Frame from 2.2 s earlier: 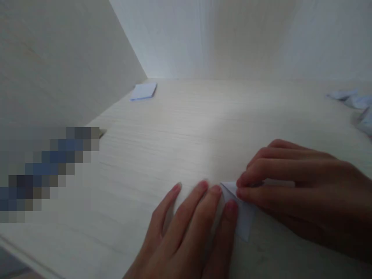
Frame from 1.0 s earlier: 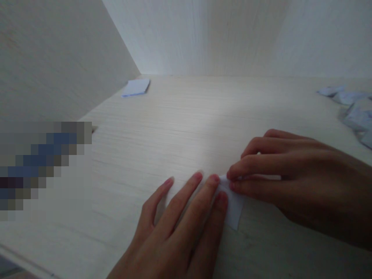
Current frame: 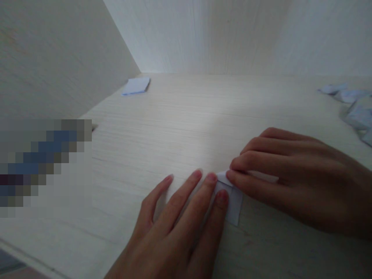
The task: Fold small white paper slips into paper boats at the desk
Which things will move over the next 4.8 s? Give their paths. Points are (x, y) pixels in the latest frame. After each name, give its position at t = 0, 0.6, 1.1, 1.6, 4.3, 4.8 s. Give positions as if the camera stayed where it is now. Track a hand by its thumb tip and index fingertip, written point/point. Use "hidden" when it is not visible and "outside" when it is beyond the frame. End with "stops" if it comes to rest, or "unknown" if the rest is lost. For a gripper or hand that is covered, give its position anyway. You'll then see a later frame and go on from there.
folded white paper slip: (234, 194) (235, 192) (233, 194) (234, 195) (241, 178) (244, 180)
left hand: (203, 235)/(225, 201) (205, 237)/(225, 201) (198, 230)/(226, 199) (197, 231)/(227, 198) (248, 191)/(223, 186) (260, 174)/(244, 158)
right hand: (246, 176)/(236, 189) (243, 176)/(238, 188) (244, 182)/(234, 197) (237, 185)/(235, 201) (279, 191)/(244, 174) (268, 205)/(249, 161)

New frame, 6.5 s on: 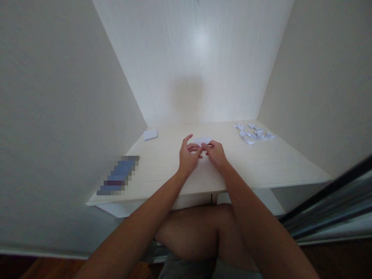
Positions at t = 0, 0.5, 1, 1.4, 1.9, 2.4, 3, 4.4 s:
folded white paper slip: (201, 143) (202, 145) (203, 145) (203, 145) (202, 147) (202, 148) (199, 149) (199, 151)
left hand: (205, 148)/(193, 135) (201, 149)/(198, 140) (200, 148)/(201, 141) (200, 148)/(201, 141) (203, 150)/(202, 147) (203, 148)/(202, 147) (203, 150)/(199, 146) (202, 153)/(197, 145)
right hand: (202, 144)/(203, 148) (201, 147)/(203, 150) (202, 147)/(203, 150) (202, 147)/(203, 150) (200, 150)/(202, 154) (199, 150)/(200, 154) (200, 151)/(203, 151) (202, 153)/(203, 147)

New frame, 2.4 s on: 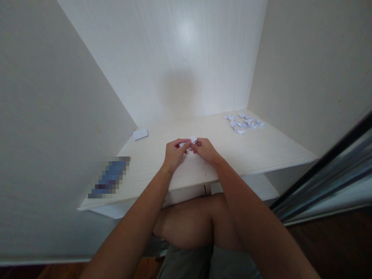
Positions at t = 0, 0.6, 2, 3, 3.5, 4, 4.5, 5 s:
left hand: (191, 142)/(191, 141) (192, 144)/(188, 140) (191, 147)/(186, 140) (189, 145)/(183, 136) (191, 146)/(185, 139) (190, 146)/(180, 142) (193, 147)/(190, 142) (192, 147)/(190, 144)
right hand: (189, 145)/(191, 148) (189, 145)/(192, 145) (192, 147)/(193, 141) (192, 145)/(195, 140) (193, 146)/(195, 139) (191, 146)/(192, 144) stops

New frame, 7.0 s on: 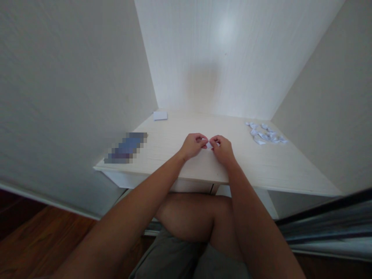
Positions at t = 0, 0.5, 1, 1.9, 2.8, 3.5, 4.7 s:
folded white paper slip: (209, 144) (208, 141) (208, 136) (205, 137) (205, 135) (206, 138) (210, 136)
left hand: (209, 141)/(208, 142) (210, 137)/(207, 138) (210, 135)/(208, 136) (209, 133)/(202, 126) (204, 131)/(195, 123) (209, 135)/(201, 128) (210, 136)/(209, 133)

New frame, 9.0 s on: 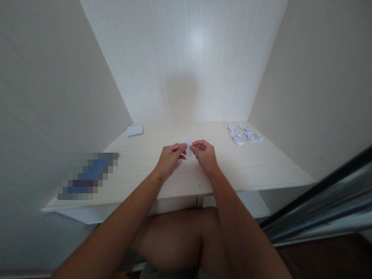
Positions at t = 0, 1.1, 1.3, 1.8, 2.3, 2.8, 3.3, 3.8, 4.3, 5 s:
folded white paper slip: (189, 149) (188, 152) (188, 153) (187, 152) (188, 155) (190, 156) (187, 155) (186, 157) (189, 153) (190, 152)
left hand: (189, 146)/(190, 150) (187, 148)/(188, 150) (187, 150)/(189, 150) (187, 151)/(188, 151) (187, 152)/(186, 153) (187, 153)/(187, 155) (186, 152)/(184, 153) (188, 151)/(186, 152) (190, 150)/(190, 149) (191, 149)/(191, 148)
right hand: (190, 146)/(193, 146) (189, 147)/(189, 150) (188, 148)/(191, 153) (188, 150)/(188, 155) (188, 154)/(184, 152) (189, 157)/(185, 154) (189, 155)/(183, 150) (188, 155)/(185, 157) (189, 148)/(189, 155) (190, 145)/(190, 151)

